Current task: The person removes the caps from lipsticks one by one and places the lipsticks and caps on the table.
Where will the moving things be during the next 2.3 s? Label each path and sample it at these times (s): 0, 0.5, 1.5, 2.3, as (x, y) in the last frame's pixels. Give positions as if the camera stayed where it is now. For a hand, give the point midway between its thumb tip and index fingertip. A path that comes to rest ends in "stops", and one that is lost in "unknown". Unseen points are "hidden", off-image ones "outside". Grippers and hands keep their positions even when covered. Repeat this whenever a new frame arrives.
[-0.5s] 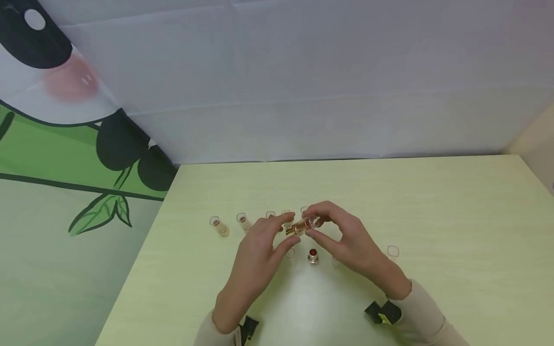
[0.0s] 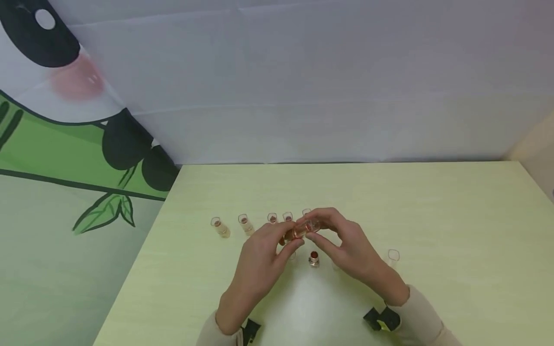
red lipstick in gold tube: (297, 233) (294, 237) (297, 236) (285, 241)
left hand: (295, 235) (291, 240) (292, 239) (281, 243)

